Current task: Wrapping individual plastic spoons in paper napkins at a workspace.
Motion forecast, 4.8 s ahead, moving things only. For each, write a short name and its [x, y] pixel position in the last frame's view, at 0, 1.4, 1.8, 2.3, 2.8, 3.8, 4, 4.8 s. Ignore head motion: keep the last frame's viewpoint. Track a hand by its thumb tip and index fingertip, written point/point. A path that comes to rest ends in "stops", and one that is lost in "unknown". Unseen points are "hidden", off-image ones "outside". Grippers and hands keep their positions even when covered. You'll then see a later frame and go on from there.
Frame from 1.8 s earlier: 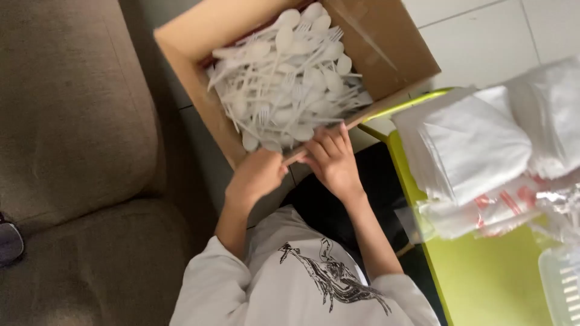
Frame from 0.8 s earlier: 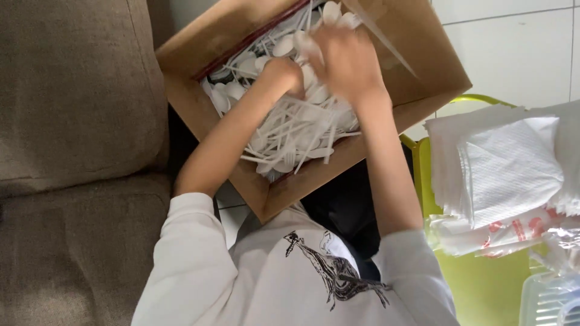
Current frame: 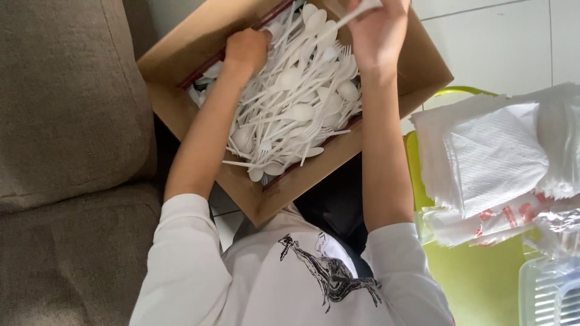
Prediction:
white plastic spoon and fork set: [349, 18] [323, 8] [307, 4] outside outside outside outside [561, 160]
left hand: [257, 46]/[262, 48] [278, 31]/[277, 32] [275, 22]/[278, 23] outside outside outside outside outside
right hand: outside [327, 21]/[329, 5] [315, 23]/outside [299, 14]/outside [302, 3]/outside [306, 6]/outside [319, 12]/outside [525, 171]/[561, 163]

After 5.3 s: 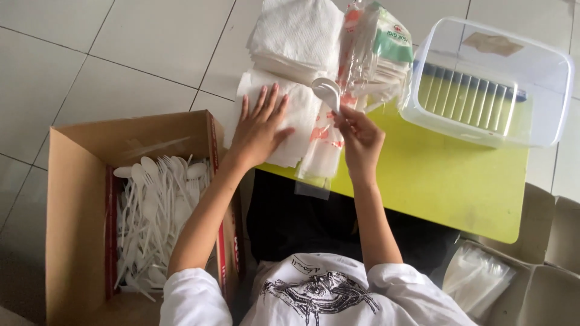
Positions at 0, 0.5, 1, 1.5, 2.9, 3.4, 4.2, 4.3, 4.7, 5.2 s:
white plastic spoon and fork set: [333, 101] [426, 128] [542, 215] [441, 165] [386, 176] [309, 11] [547, 115] [557, 160] [501, 189] [422, 182]
white paper napkin: [276, 118] [406, 102] [420, 175] [422, 174] [394, 171] [337, 4] hidden hidden hidden hidden
white paper napkin: hidden hidden hidden hidden [296, 88] [187, 161] [385, 145] [410, 154] [425, 171] [424, 170]
left hand: [294, 128]/[289, 98] [382, 137]/[406, 100] [446, 201]/[444, 164] [342, 128]/[313, 91] [311, 115]/[338, 90] [238, 151]/[263, 115] [384, 149]/[392, 120] [411, 166]/[418, 136] [429, 182]/[432, 150] [407, 184]/[419, 178]
right hand: [336, 119]/[339, 106] [424, 150]/[429, 136] [535, 225]/[544, 216] [440, 177]/[438, 166] [390, 183]/[392, 176] [316, 25]/[324, 8] [523, 139]/[503, 129] [533, 176]/[544, 157] [503, 208]/[516, 191] [433, 190]/[436, 187]

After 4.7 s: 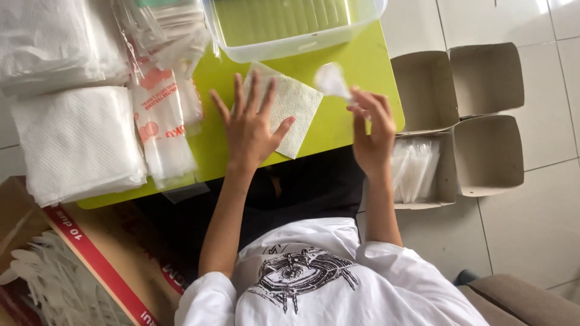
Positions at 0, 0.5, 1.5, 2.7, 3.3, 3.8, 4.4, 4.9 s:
white plastic spoon and fork set: [343, 91] [280, 121] [284, 120] [283, 120] [276, 124] hidden hidden hidden
white paper napkin: [279, 107] [275, 108] [274, 104] [274, 103] [272, 102] [268, 96] [267, 97] [273, 108]
left hand: [291, 116]/[273, 82] [270, 130]/[277, 118] [268, 128]/[269, 126] [264, 132]/[273, 125] [259, 133]/[268, 126] [260, 136]/[266, 126] [258, 136]/[269, 125] [256, 152]/[253, 138]
right hand: [355, 108]/[353, 87] [294, 124]/[293, 120] [310, 113]/[307, 110] [308, 122]/[309, 114] [297, 138]/[290, 114] [290, 114]/[286, 103] [284, 131]/[280, 120] [292, 136]/[286, 130]

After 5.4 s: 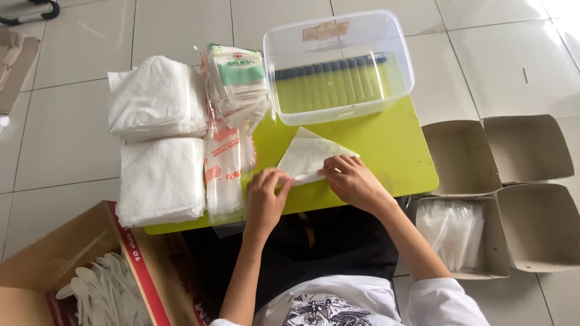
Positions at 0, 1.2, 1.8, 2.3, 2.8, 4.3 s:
white paper napkin: [313, 158] [317, 172] [315, 175] [315, 171] [315, 170] [311, 167]
left hand: [294, 181]/[287, 179] [286, 181]/[279, 182] [282, 191]/[283, 183] [278, 173]/[279, 171] [282, 186]/[284, 170] [285, 190]/[282, 172]
right hand: [330, 178]/[324, 175] [340, 178]/[336, 175] [347, 177]/[339, 174] [347, 171]/[340, 167] [347, 171]/[341, 165] [353, 169]/[342, 158]

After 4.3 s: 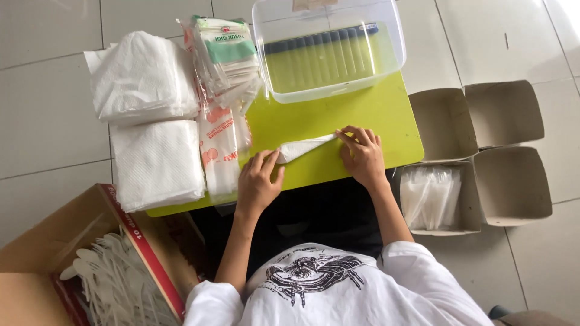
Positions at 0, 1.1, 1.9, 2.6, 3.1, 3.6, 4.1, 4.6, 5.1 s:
white paper napkin: [306, 147] [303, 146] [310, 130] [305, 130] [303, 129] [304, 125] [302, 129] [296, 113] [295, 111]
left hand: [282, 170]/[278, 152] [269, 153]/[269, 144] [280, 139]/[276, 135] [274, 132]/[272, 131] [277, 142]/[272, 128] [277, 129]/[275, 124] [288, 137]/[287, 132] [278, 122]/[279, 117] [280, 124]/[280, 115]
right hand: [346, 147]/[336, 137] [345, 141]/[339, 137] [346, 127]/[344, 124] [341, 128]/[340, 125] [339, 126]/[339, 125] [343, 133]/[339, 120] [345, 133]/[337, 117] [329, 126]/[329, 106] [326, 126]/[328, 106]

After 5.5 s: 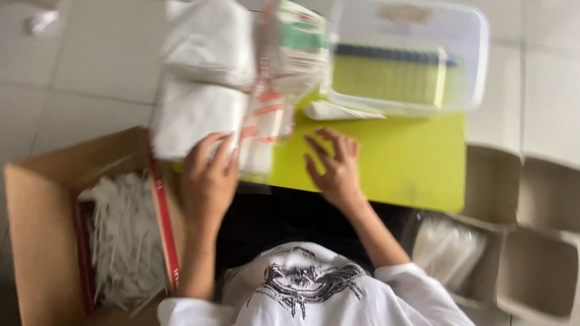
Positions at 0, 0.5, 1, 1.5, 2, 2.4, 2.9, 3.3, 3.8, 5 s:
white plastic spoon and fork set: hidden hidden hidden hidden hidden [78, 214] [94, 192] [89, 191] [99, 189] [48, 207]
white plastic fork: hidden hidden hidden hidden hidden [63, 224] [53, 200] [73, 210] hidden hidden
left hand: [234, 152]/[233, 136] [81, 231]/[76, 224] [96, 235]/[87, 226] [100, 229]/[100, 224] [95, 238]/[98, 238] [58, 239]/[64, 238] [61, 224]/[63, 222] [85, 233]/[89, 231] [78, 208]/[79, 210] [34, 201]/[22, 205]
right hand: [306, 157]/[303, 138] [87, 253]/[74, 244] [109, 197]/[96, 196] [113, 205]/[105, 201] [106, 213]/[89, 207] [59, 206]/[59, 202] [64, 184]/[63, 175] [69, 180]/[57, 179] [77, 176]/[65, 178] [47, 215]/[17, 196]

